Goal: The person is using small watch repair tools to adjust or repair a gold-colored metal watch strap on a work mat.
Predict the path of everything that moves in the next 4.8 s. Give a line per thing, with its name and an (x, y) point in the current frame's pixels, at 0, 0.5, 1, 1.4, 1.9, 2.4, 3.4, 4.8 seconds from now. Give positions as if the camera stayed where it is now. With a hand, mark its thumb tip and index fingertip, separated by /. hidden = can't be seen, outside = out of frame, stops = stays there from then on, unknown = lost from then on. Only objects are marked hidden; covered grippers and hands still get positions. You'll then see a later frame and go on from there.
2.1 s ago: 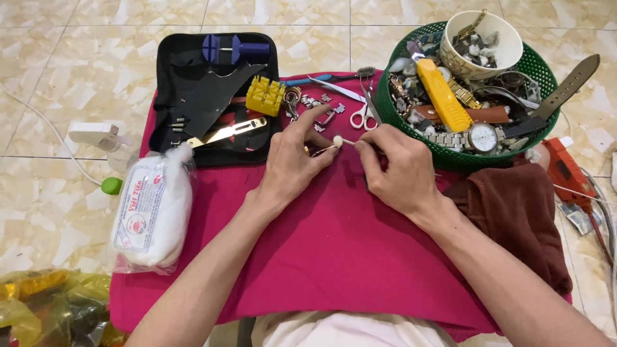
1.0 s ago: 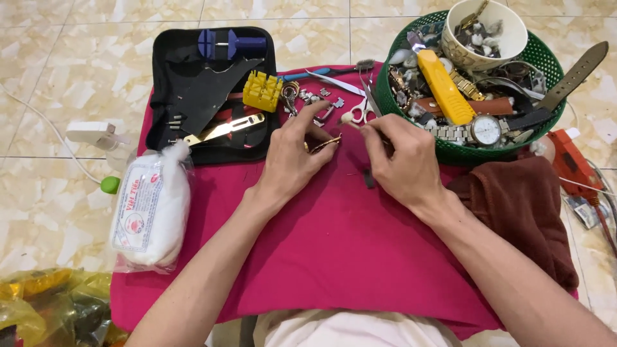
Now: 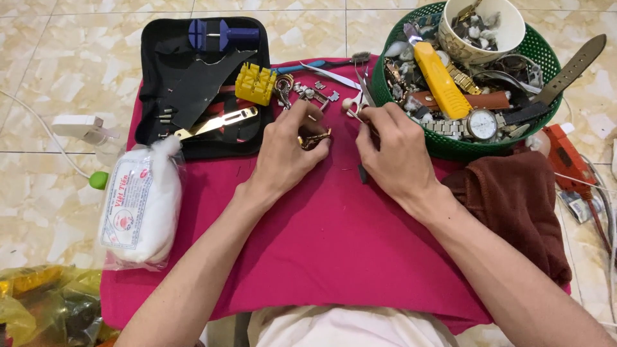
small white-tipped watch hammer: (355, 115) (345, 130) (345, 127) (348, 129) (350, 125) (346, 127) (355, 112) hidden
left hand: (326, 144)/(322, 120) (324, 146)/(322, 110) (327, 145)/(324, 110) (326, 145)/(324, 110) (326, 144)/(323, 108) (327, 145)/(325, 108) (326, 140)/(326, 113) (317, 120)/(324, 119)
right hand: (365, 123)/(359, 117) (353, 135)/(347, 133) (356, 131)/(350, 129) (355, 131)/(350, 130) (362, 125)/(352, 126) (362, 128)/(350, 129) (369, 117)/(359, 113) (329, 124)/(328, 115)

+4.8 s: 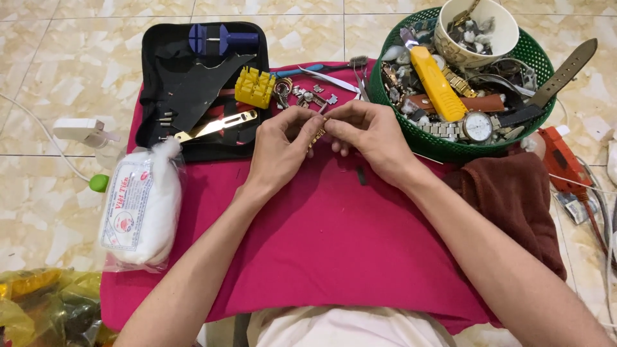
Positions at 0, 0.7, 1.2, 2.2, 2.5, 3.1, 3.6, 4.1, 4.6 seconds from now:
gold metal-strap wristwatch: (314, 139) (316, 136) (317, 139) (322, 115) (327, 122) (329, 119) (328, 122) stops
right hand: (328, 126)/(327, 117) (330, 128)/(326, 117) (328, 130)/(327, 127) (332, 123)/(329, 112) (334, 116)/(324, 116) (342, 109)/(331, 116) (337, 115)/(329, 117) (330, 126)/(325, 117) (330, 123)/(328, 120)

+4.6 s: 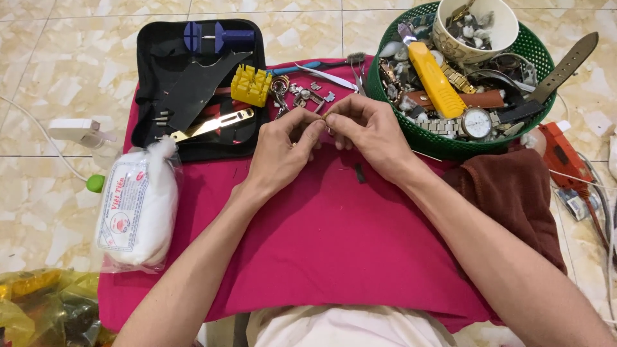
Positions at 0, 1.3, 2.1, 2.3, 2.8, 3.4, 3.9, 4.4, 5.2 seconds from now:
gold metal-strap wristwatch: (324, 123) (324, 120) (315, 134) (315, 135) (319, 130) (317, 131) (319, 127) stops
right hand: (328, 121)/(326, 118) (332, 117)/(324, 112) (326, 125)/(322, 114) (328, 121)/(322, 113) (334, 113)/(323, 114) (330, 119)/(319, 112) (337, 111)/(324, 111) (330, 120)/(322, 113) (335, 115)/(333, 101)

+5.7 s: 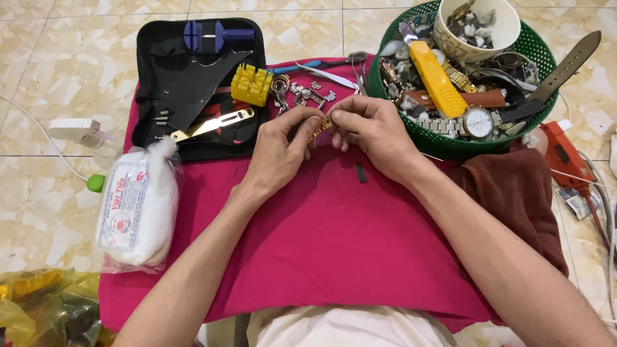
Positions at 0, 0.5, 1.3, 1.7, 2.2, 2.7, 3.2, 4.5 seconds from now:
gold metal-strap wristwatch: (320, 130) (316, 128) (314, 157) (317, 159) (317, 159) (317, 159) (317, 159) (307, 160)
small white-tipped watch hammer: (334, 129) (336, 129) (347, 109) (326, 124) (356, 96) (362, 94) (366, 88) (354, 102)
silver metal tweezers: (327, 75) (327, 75) (327, 75) (327, 75) (327, 75) (327, 75) (351, 76) (323, 115)
left hand: (315, 120)/(326, 122) (325, 138)/(322, 132) (321, 160)/(320, 151) (306, 108)/(307, 97) (314, 127)/(317, 117) (330, 86)/(343, 67) (330, 82)/(328, 78) (328, 157)/(312, 144)
right hand: (336, 113)/(328, 113) (348, 100)/(341, 101) (374, 120)/(359, 113) (343, 128)/(338, 122) (371, 138)/(358, 114) (373, 135)/(363, 124) (372, 138)/(367, 115) (336, 124)/(334, 119)

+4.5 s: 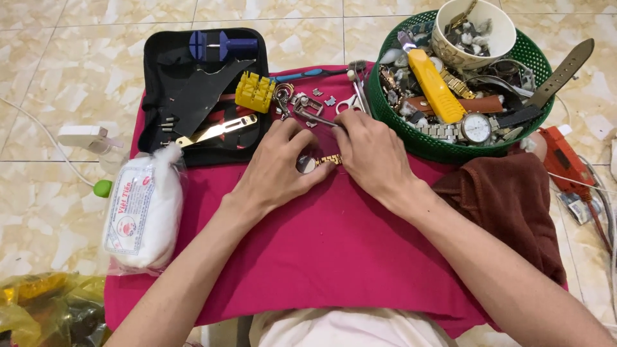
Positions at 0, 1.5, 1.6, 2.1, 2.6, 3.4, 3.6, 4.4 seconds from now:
gold metal-strap wristwatch: (310, 164) (303, 157) (303, 157) (302, 158) stops
silver metal tweezers: (326, 121) (336, 158) (337, 158) (328, 158) (326, 161) (323, 157) (329, 152) (326, 163)
left hand: (330, 161)/(314, 148) (316, 157)/(309, 152) (316, 158)/(309, 153) (317, 157)/(310, 150) (316, 160)/(303, 151) (311, 161)/(296, 159) (310, 161)/(296, 159) (312, 161)/(307, 157)
right hand: (338, 129)/(335, 124) (354, 161)/(353, 156) (357, 162)/(353, 156) (344, 158)/(348, 157) (344, 160)/(348, 166) (342, 162)/(346, 166) (348, 154)/(355, 162) (343, 161)/(351, 163)

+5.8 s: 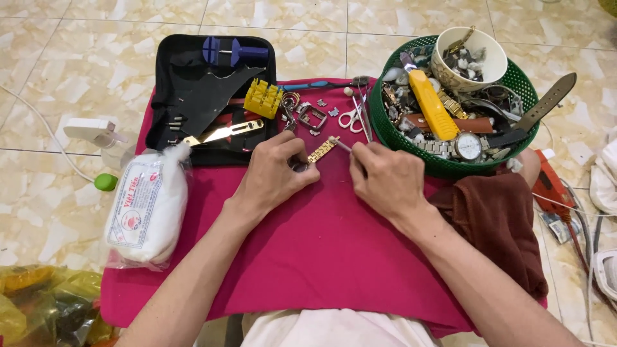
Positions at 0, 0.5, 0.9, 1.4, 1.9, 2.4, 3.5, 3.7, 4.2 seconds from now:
silver metal tweezers: (347, 148) (337, 161) (347, 151) (341, 159) (330, 170) (347, 152) (327, 168) (340, 153) (338, 154)
right hand: (354, 158)/(360, 163) (344, 170)/(350, 174) (354, 162)/(362, 165) (347, 167)/(353, 171) (338, 176)/(341, 182) (357, 158)/(363, 168) (336, 172)/(342, 179) (346, 158)/(353, 164) (344, 161)/(351, 166)

